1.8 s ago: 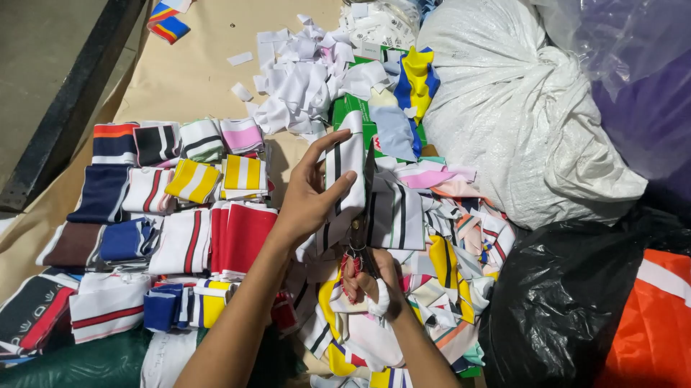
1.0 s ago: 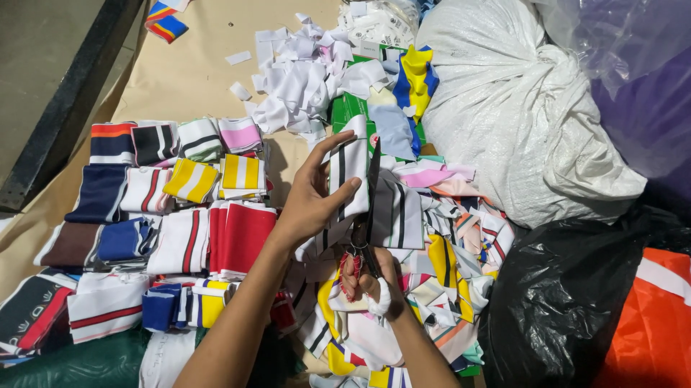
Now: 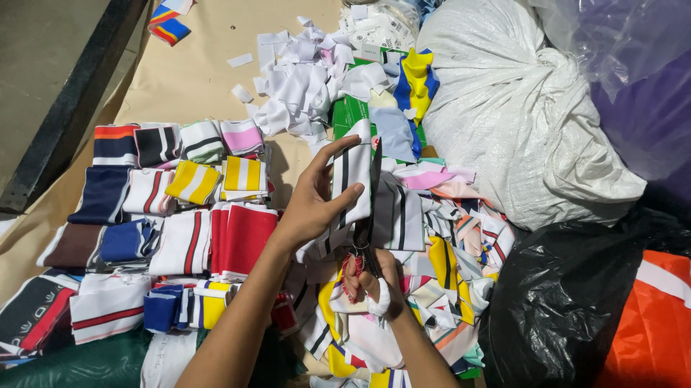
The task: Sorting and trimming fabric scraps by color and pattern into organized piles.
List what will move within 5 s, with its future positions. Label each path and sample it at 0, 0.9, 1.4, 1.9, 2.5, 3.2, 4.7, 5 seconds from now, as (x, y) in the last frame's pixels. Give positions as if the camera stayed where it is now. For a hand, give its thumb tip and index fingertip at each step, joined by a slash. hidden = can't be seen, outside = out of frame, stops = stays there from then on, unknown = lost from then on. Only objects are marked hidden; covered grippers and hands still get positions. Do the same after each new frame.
left hand: (359, 187)/(352, 137) (353, 169)/(343, 138) (357, 174)/(352, 134) (361, 180)/(358, 141) (360, 181)/(359, 142) (363, 184)/(362, 144) (366, 198)/(369, 157) (366, 199)/(370, 157)

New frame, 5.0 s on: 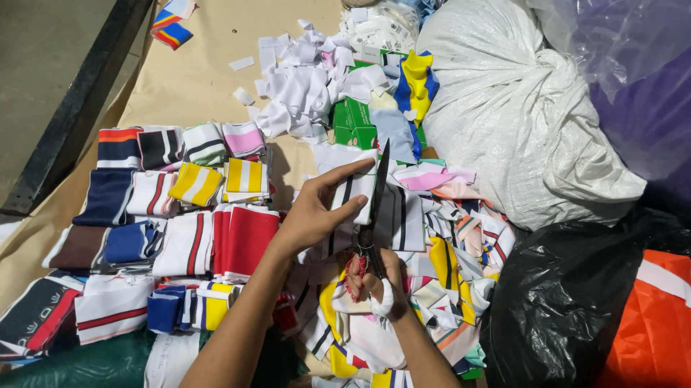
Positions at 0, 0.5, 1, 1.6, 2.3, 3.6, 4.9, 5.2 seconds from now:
large scissors with red and white wrapped handles: (366, 231) (368, 230) (363, 233) (365, 231) (365, 230) (378, 214) (416, 215) (416, 223)
left hand: (366, 201)/(370, 160) (368, 202)/(374, 161) (352, 178)/(339, 154) (362, 182)/(364, 170) (366, 190)/(371, 177) (342, 170)/(337, 141) (315, 156)/(324, 144) (356, 163)/(370, 177)
right hand: (364, 277)/(353, 274) (364, 275)/(353, 274) (357, 283)/(350, 278) (363, 278)/(352, 275) (363, 277)/(351, 274) (348, 238)/(353, 252) (419, 243)/(420, 227) (418, 229)/(436, 210)

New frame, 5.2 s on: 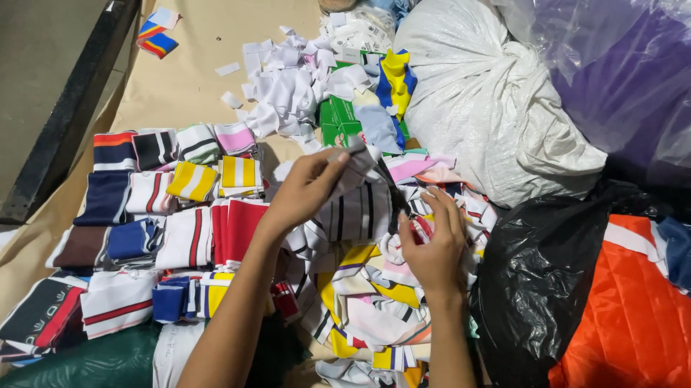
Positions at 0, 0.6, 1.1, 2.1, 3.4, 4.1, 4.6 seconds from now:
large scissors with red and white wrapped handles: (404, 207) hidden hidden hidden hidden (403, 221) (403, 219)
white fabric with black and green stripes: (348, 199) (378, 165) (355, 182) (367, 178) stops
left hand: (345, 153)/(359, 166) (368, 196)/(368, 206) (367, 184)/(346, 146) (336, 146)/(308, 113) (346, 170)/(345, 146) (335, 170)/(348, 152) (337, 171)/(349, 156)
right hand: (406, 213)/(422, 193) (408, 130)/(402, 145) (429, 157)/(412, 166) (420, 169)/(418, 154) (397, 220)/(417, 207) (394, 245)/(412, 226) (404, 230)/(409, 233)

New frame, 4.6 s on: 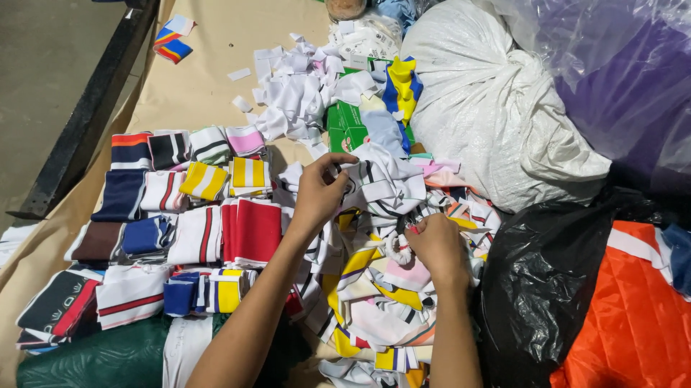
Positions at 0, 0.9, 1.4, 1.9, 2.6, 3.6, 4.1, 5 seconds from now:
large scissors with red and white wrapped handles: (408, 223) (410, 224) (430, 196) (388, 214) (397, 209) (380, 237) (387, 226) (377, 226)
white fabric with black and green stripes: (378, 183) (375, 182) (370, 189) (354, 174) (363, 181) (368, 153) (370, 157) (374, 155)
left hand: (344, 176)/(356, 161) (343, 171)/(357, 149) (375, 197)/(379, 185) (345, 165)/(337, 132) (374, 217)/(370, 195) (333, 159)/(318, 130) (349, 170)/(345, 132) (347, 184)/(354, 129)
right hand: (409, 234)/(414, 238) (410, 229)/(408, 235) (413, 235)/(416, 229) (418, 256)/(378, 251) (420, 238)/(383, 239) (409, 262)/(371, 261) (411, 262)/(374, 264) (411, 255)/(377, 263)

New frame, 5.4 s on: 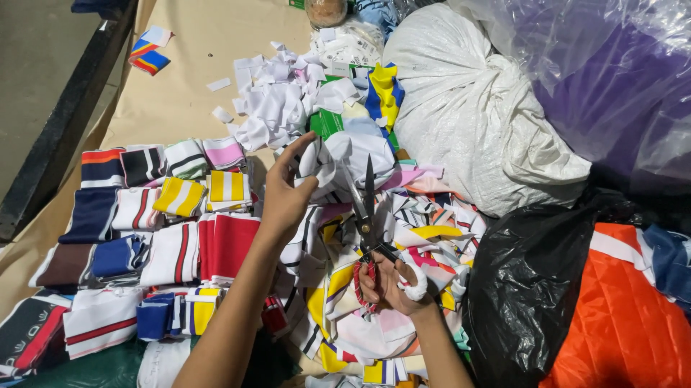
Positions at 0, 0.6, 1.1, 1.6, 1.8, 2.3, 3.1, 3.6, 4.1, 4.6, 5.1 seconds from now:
large scissors with red and white wrapped handles: (366, 231) (365, 230) (364, 229) (369, 227) (376, 225) (371, 225) (374, 223) (365, 228) (371, 223) (374, 222) (393, 210)
white fabric with black and green stripes: (345, 164) (341, 168) (342, 170) (350, 161) (352, 169) (351, 170) (353, 166) (353, 167) (350, 173) (352, 170) (348, 183)
left hand: (309, 187)/(312, 130) (329, 203)/(317, 205) (332, 194)/(315, 206) (332, 178)/(334, 169) (351, 196)/(357, 178) (341, 213)/(356, 189) (332, 186)/(331, 179) (325, 192)/(331, 186) (351, 218)/(339, 182) (328, 174)/(335, 164) (367, 222)/(371, 223)
right hand: (401, 259)/(366, 268) (398, 257)/(365, 267) (398, 257)/(365, 267) (402, 256)/(366, 264) (408, 255)/(368, 261) (404, 251)/(367, 262) (405, 249)/(367, 261) (396, 249)/(363, 265) (399, 245)/(364, 261) (405, 246)/(366, 260) (407, 240)/(377, 238)

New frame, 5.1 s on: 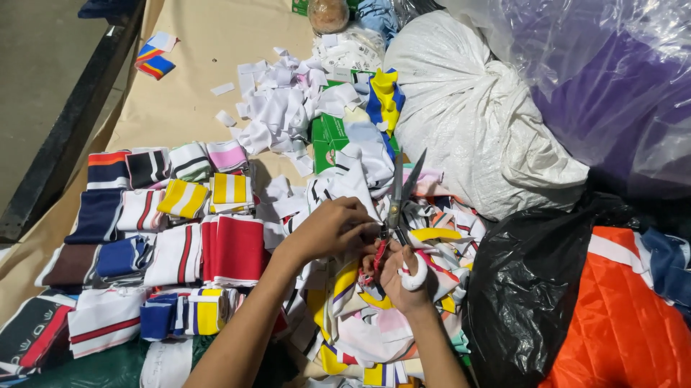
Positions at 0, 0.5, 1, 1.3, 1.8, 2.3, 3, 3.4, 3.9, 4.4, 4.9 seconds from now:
large scissors with red and white wrapped handles: (394, 213) (398, 219) (402, 215) (404, 217) (408, 217) (412, 219) (409, 217) (378, 242) (369, 253) (372, 242) (369, 241)
white fabric with black and green stripes: (351, 186) (359, 194) (359, 197) (363, 197) (363, 198) (367, 195) (364, 191) (349, 180) (345, 172) (350, 178) (351, 177)
left hand: (369, 225)/(373, 226) (372, 241)/(365, 246) (354, 230)/(327, 227) (361, 210)/(348, 202) (359, 242)/(348, 201) (358, 210)/(346, 199) (350, 187)/(350, 171) (332, 178)/(317, 148) (326, 172)/(305, 136) (347, 198)/(339, 145) (358, 192)/(349, 149)
right hand: (408, 244)/(379, 241) (379, 252)/(384, 235) (376, 249)/(384, 234) (378, 249)/(383, 234) (382, 244)/(387, 229) (387, 242)/(392, 229) (391, 242)/(387, 237) (397, 257)/(387, 251) (397, 285)/(383, 279) (390, 280)/(370, 275) (388, 291)/(367, 284)

